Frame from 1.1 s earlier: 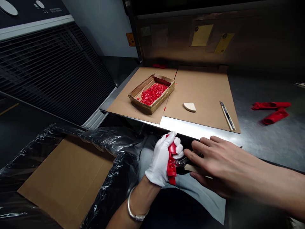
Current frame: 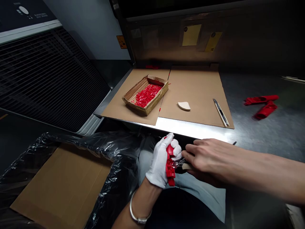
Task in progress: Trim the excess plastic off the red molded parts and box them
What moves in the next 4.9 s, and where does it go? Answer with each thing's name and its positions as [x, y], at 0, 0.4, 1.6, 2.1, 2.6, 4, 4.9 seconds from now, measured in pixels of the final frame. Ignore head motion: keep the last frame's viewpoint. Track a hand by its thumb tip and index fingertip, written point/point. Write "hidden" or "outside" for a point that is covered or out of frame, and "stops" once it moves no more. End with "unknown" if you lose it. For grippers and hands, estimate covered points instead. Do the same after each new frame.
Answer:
red molded plastic part: [170, 164] [167, 163] hidden [135, 85] [145, 103] hidden [172, 108]
red molded plastic part: [265, 111] [265, 111] [265, 111] [265, 111] [265, 111] [272, 113] [178, 132]
cream-handled cutting pliers: [185, 165] [181, 163] [206, 103] [199, 104] [203, 106] stops
right hand: [190, 163]/[191, 163] [187, 165]/[191, 164] [206, 105]/[209, 107] [193, 105]/[196, 103] [150, 105]/[156, 113] [275, 100]/[266, 105] [199, 113]/[201, 110]

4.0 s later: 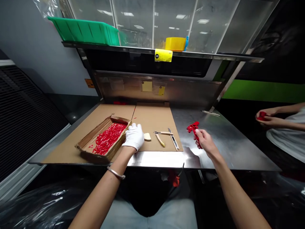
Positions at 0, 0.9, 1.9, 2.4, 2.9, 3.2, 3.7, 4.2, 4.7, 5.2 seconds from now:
red molded plastic part: [197, 138] [138, 167] [119, 196] [123, 200] [124, 202] [124, 200] [127, 204] [128, 199] [124, 198] [123, 201]
cream-handled cutting pliers: [161, 136] [160, 136] [152, 188] [150, 195] [151, 196] [151, 195] [151, 197] [151, 190] [146, 190] [146, 189]
left hand: [143, 133]/[142, 128] [146, 172]/[141, 166] [120, 164]/[124, 164] [127, 166]/[127, 174] [130, 167]/[130, 177] [130, 165]/[129, 175] [140, 171]/[135, 181] [131, 165]/[130, 177] [127, 166]/[126, 175] [130, 168]/[128, 176]
right hand: [195, 130]/[195, 133] [155, 145]/[157, 141] [152, 198]/[141, 179] [143, 202]/[140, 184] [144, 202]/[144, 188] [144, 205]/[144, 187] [154, 191]/[147, 190] [147, 195]/[151, 188] [140, 197]/[145, 185] [140, 192]/[146, 189]

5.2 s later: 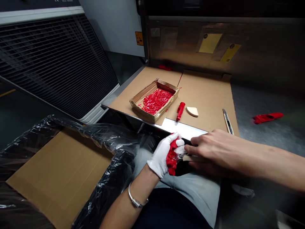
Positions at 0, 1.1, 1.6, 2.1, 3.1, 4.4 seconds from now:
red molded plastic part: [172, 157] hidden hidden hidden [200, 112] [200, 112]
red molded plastic part: [268, 118] [268, 118] [268, 114] [269, 110] [199, 145] [182, 156]
cream-handled cutting pliers: [190, 157] [189, 91] [264, 103] [272, 111] [211, 142] [198, 161]
right hand: [192, 159]/[195, 158] [188, 93]/[194, 95] [255, 105]/[273, 105] [261, 113]/[266, 114] [195, 149]/[199, 142] [199, 164]/[200, 153]

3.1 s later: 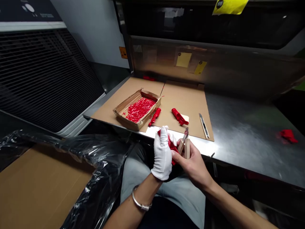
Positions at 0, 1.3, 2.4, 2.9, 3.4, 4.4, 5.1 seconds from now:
red molded plastic part: [172, 148] [157, 160] [161, 162] [158, 161] [159, 166] [161, 168] [160, 165]
cream-handled cutting pliers: [184, 144] [173, 163] [174, 162] [171, 160] [174, 166] [174, 170] hidden
left hand: [163, 128]/[169, 131] [165, 137]/[164, 144] [169, 140]/[169, 144] [162, 136]/[160, 145] [170, 144]/[171, 150] [174, 146]/[173, 151] [170, 142]/[172, 146]
right hand: [171, 152]/[176, 146] [174, 165]/[176, 156] [175, 162]/[184, 159] [171, 162]/[177, 159] [175, 170]/[183, 168] [177, 169]/[181, 168] unknown

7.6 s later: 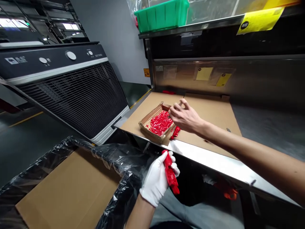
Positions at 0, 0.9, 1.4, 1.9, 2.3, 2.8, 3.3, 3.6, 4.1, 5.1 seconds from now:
red molded plastic part: [170, 173] [186, 170] [183, 175] [187, 178] [183, 174] [183, 174] [190, 184] [190, 183] [188, 178] [197, 182]
cream-handled cutting pliers: [173, 115] [270, 152] stops
slim utility knife: [229, 132] [231, 143] [237, 139] [206, 179] [214, 180] [224, 175] [207, 189] [207, 188] [206, 187] [207, 179]
left hand: [168, 153]/[172, 153] [195, 175]/[189, 165] [191, 181]/[188, 166] [193, 183]/[191, 171] [188, 178]/[187, 168] [189, 177]/[187, 169] [191, 187]/[196, 181] [191, 186]/[195, 180] [190, 181]/[194, 174] [201, 189]/[199, 169]
right hand: [175, 116]/[171, 113] [227, 137]/[233, 142] [236, 146]/[235, 147] [213, 184]/[207, 181] [219, 186]/[214, 185] [223, 182]/[218, 177] [218, 197]/[211, 181] [218, 197]/[210, 183] [215, 195]/[210, 182] [197, 182]/[204, 194]

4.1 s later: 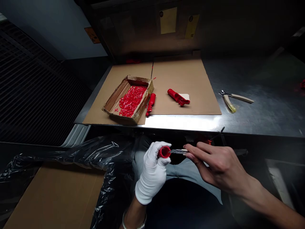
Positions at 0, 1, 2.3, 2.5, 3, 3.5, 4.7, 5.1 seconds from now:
red molded plastic part: [178, 97] [178, 97] [178, 97] [178, 97] [178, 97] [178, 97] [178, 97] [173, 93]
red molded plastic part: [164, 152] [172, 153] [165, 156] [165, 155] [166, 151] [167, 154] hidden [200, 98]
slim utility knife: [183, 151] [183, 145] [182, 150] [182, 150] [183, 150] [188, 146] [220, 154] [222, 159]
left hand: [166, 154]/[169, 146] [178, 157]/[173, 139] [166, 161]/[172, 155] [166, 160]/[172, 153] [164, 155]/[170, 147] [171, 154]/[169, 146] [183, 78]/[177, 79] [192, 83]/[186, 83]
right hand: [191, 157]/[184, 148] [171, 154]/[180, 161] [190, 153]/[184, 145] [190, 153]/[184, 147] [190, 154]/[184, 147] [183, 151]/[188, 158] [209, 152]/[212, 165] [211, 157]/[212, 168]

